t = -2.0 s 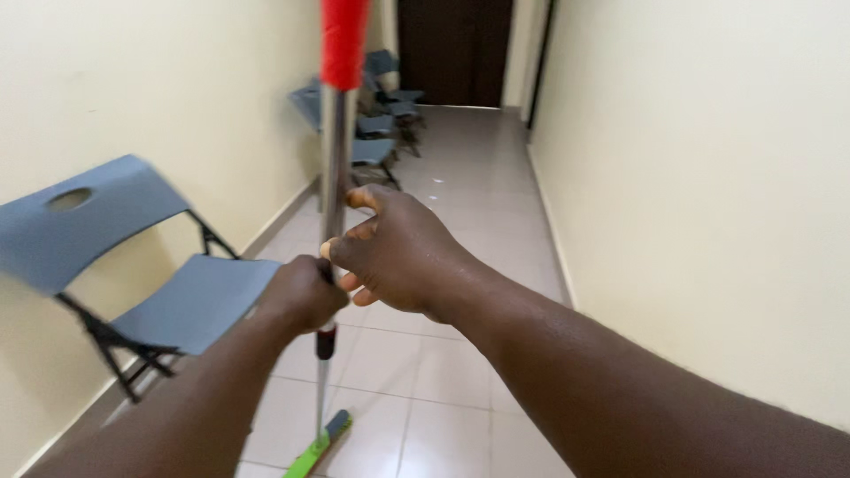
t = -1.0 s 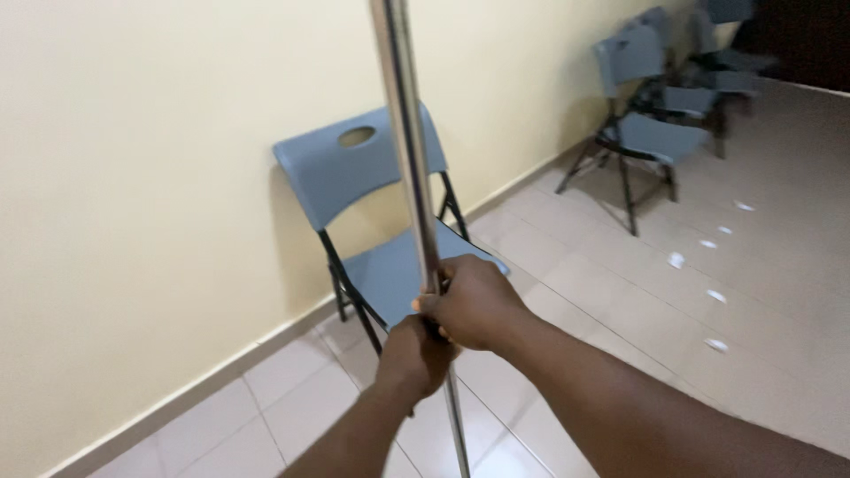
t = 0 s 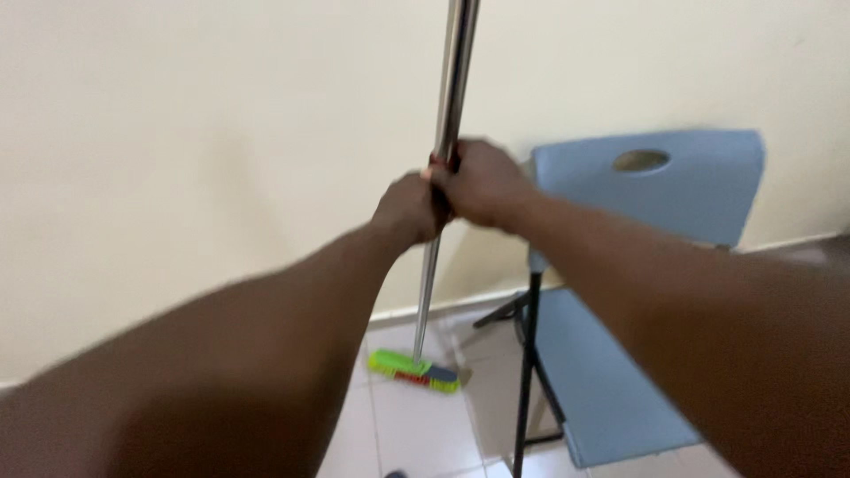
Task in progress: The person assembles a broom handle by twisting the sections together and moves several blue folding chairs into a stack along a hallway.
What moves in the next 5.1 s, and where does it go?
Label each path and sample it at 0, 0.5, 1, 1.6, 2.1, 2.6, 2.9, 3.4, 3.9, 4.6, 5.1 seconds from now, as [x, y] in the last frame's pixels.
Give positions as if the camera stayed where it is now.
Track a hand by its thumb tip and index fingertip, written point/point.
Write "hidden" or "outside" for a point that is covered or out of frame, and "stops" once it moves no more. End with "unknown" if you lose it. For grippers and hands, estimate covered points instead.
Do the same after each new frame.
broom with metal pole, red grip and green head: [442, 186] [440, 187] [423, 191] [429, 78] stops
blue folding chair: [624, 299] [624, 299] [624, 299] [624, 299] [624, 299] [624, 299] [624, 299] [651, 419] [632, 311] [667, 302] [697, 279]
left hand: [458, 206]/[439, 208] [465, 203]/[459, 206] [458, 221]/[450, 207] [442, 232]/[427, 224] [557, 221]/[527, 212] [590, 217]/[566, 214] [604, 229]/[596, 245] [603, 223]/[598, 236] [601, 189]/[596, 210] [701, 191]/[666, 194] [720, 105]/[678, 135]
right hand: [429, 169]/[444, 171] [437, 168]/[451, 174] [424, 180]/[436, 175] [465, 200]/[488, 183] [540, 176]/[534, 187] [624, 182]/[615, 195] [654, 213]/[635, 232] [651, 215]/[603, 251] [625, 181]/[602, 201] [709, 181]/[673, 195] [741, 88]/[697, 124]

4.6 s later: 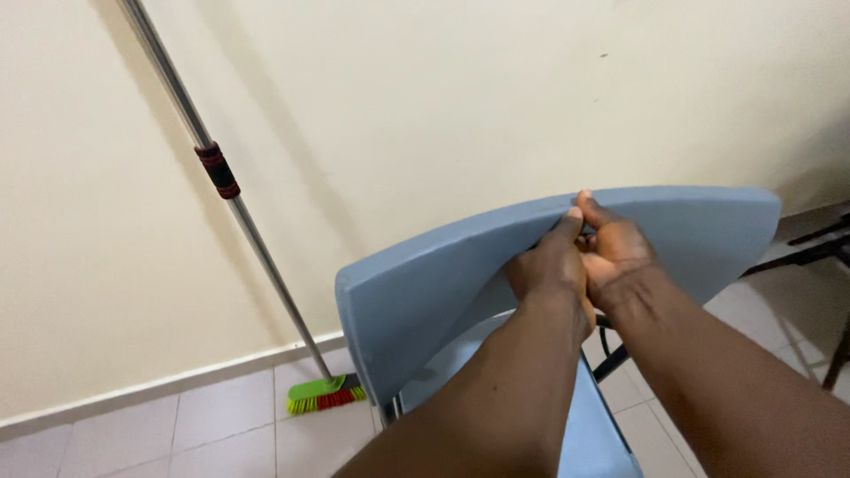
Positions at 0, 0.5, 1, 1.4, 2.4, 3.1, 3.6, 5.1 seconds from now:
blue folding chair: [558, 339] [561, 327] [520, 366] [453, 389] outside outside outside outside
left hand: [576, 212]/[550, 215] [565, 131]/[540, 160] [468, 113]/[456, 168] [338, 136]/[360, 194] [41, 301]/[148, 311] outside outside outside
right hand: [588, 196]/[561, 211] [589, 109]/[562, 144] [487, 86]/[464, 110] [389, 118]/[370, 151] [215, 251]/[266, 292] outside/[55, 230] outside/[4, 227] outside/[31, 205]

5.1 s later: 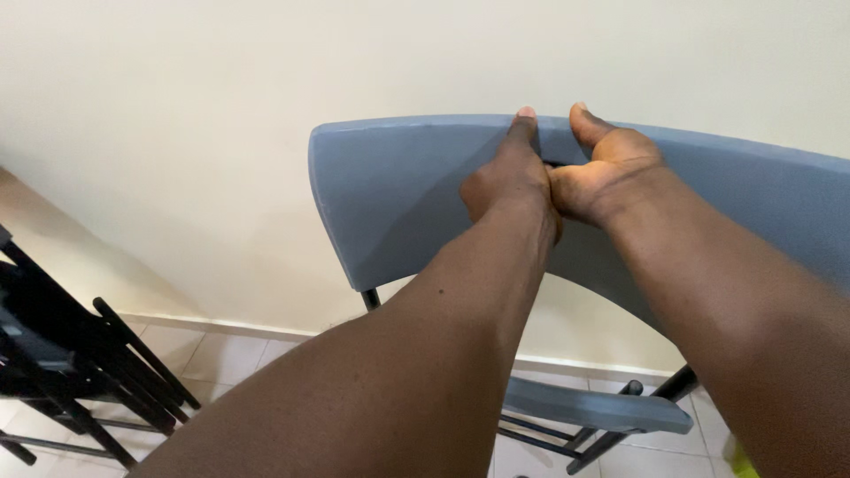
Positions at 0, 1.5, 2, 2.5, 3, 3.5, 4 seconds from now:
blue folding chair: [598, 319] [585, 322] [572, 314] [573, 310] [526, 223] stops
left hand: [524, 113]/[518, 163] [543, 130]/[541, 150] [546, 137]/[546, 158] [552, 135]/[561, 154] [553, 139]/[561, 161] [622, 146]/[615, 171] [790, 130]/[776, 158]
right hand: [585, 110]/[586, 155] [569, 115]/[558, 139] [560, 118]/[562, 130] [571, 115]/[567, 129] [571, 123]/[559, 144] [635, 114]/[615, 136] [816, 92]/[786, 115]

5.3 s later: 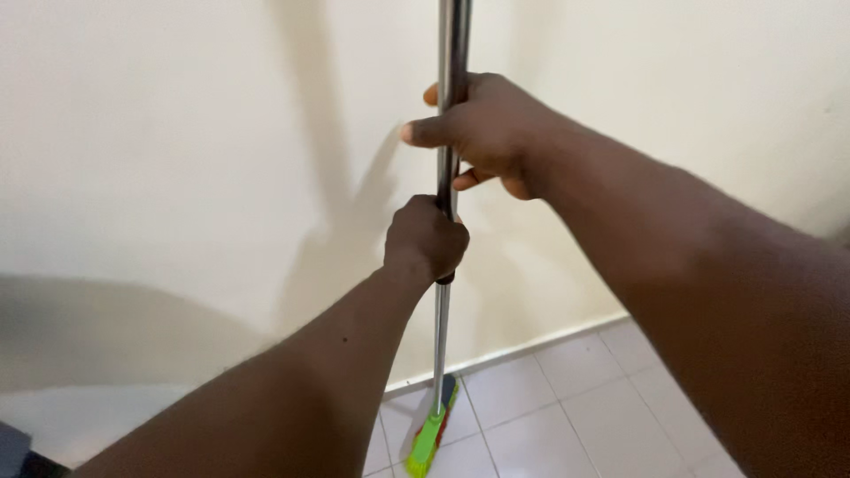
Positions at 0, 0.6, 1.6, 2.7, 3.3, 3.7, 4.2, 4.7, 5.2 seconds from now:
broom with metal pole, red grip and green head: [445, 239] [441, 233] [426, 264] [408, 270] [417, 279] [419, 283] [441, 283] [391, 299] [383, 290]
left hand: [457, 219]/[451, 230] [439, 250]/[437, 244] [455, 267]/[456, 269] [412, 289]/[405, 285] [415, 292]/[409, 293] [422, 293]/[419, 294] [448, 300]/[448, 296] [383, 319]/[374, 325] [391, 298]/[373, 309]
right hand: [405, 136]/[420, 118] [459, 132]/[454, 151] [496, 176]/[488, 182] [515, 135]/[513, 152] [534, 158]/[529, 178] [547, 165]/[536, 188] [599, 171]/[593, 193] [546, 169]/[516, 196] [502, 214]/[477, 215]

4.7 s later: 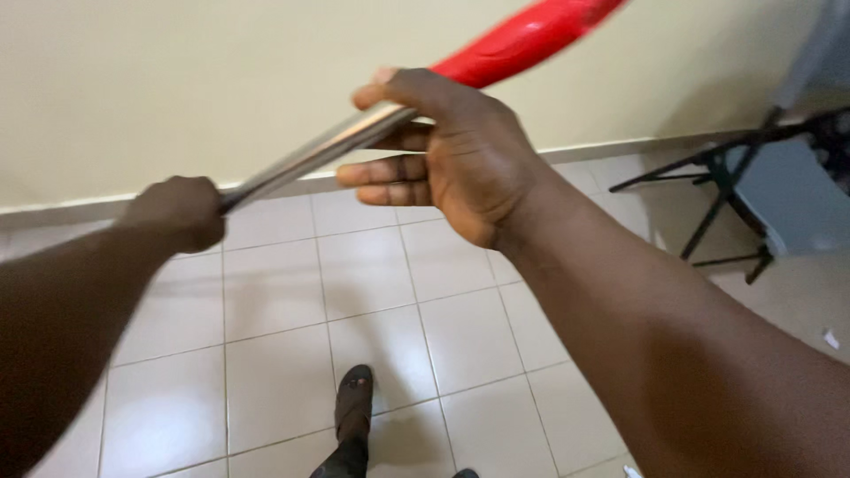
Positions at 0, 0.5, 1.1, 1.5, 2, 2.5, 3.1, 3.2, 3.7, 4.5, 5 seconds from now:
broom with metal pole, red grip and green head: [199, 212] [195, 196] [273, 226] [266, 239] [198, 227] [223, 253] [321, 284] [330, 280] [238, 244] [235, 238] [251, 272]
left hand: [218, 223]/[208, 228] [235, 195]/[209, 205] [292, 227]/[285, 223] [291, 235]/[293, 236] [243, 220]/[234, 218] [255, 230]/[247, 225] [353, 261]/[347, 254] [358, 262]/[346, 261] [253, 237]/[242, 238] [252, 231]/[239, 235] [292, 250]/[263, 232]
right hand: [392, 80]/[363, 107] [321, 141]/[303, 125] [407, 171]/[402, 157] [439, 131]/[433, 146] [341, 141]/[344, 163] [385, 212]/[365, 207] [510, 318]/[489, 300] [551, 312]/[520, 302] [455, 219]/[432, 211] [421, 229]/[418, 206] [361, 302]/[346, 308]

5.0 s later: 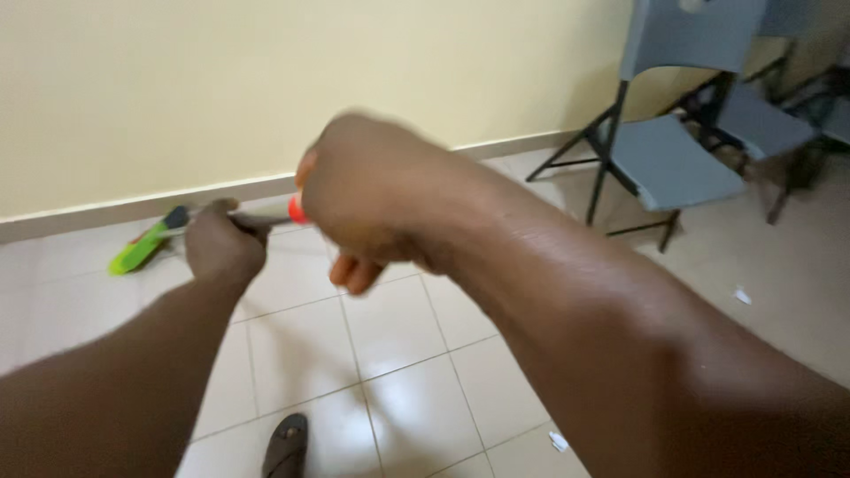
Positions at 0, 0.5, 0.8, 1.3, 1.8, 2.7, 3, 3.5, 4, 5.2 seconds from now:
broom with metal pole, red grip and green head: [223, 223] [178, 216] [213, 211] [111, 233] [159, 238] [150, 197] [142, 171] [156, 186] [203, 239] [208, 267]
left hand: [267, 223]/[236, 207] [265, 227]/[255, 217] [318, 205]/[317, 206] [220, 238]/[212, 236] [275, 237]/[268, 235] [227, 213]/[223, 208] [226, 194]/[209, 198] [244, 203]/[238, 207] [298, 247]/[294, 246] [328, 289]/[332, 281]
right hand: [326, 200]/[314, 219] [267, 212]/[266, 225] [382, 158]/[397, 172] [241, 208]/[238, 222] [297, 208]/[312, 214] [286, 192]/[276, 190] [266, 152]/[255, 150] [289, 170]/[286, 165] [335, 241]/[345, 233] [375, 299]/[391, 292]

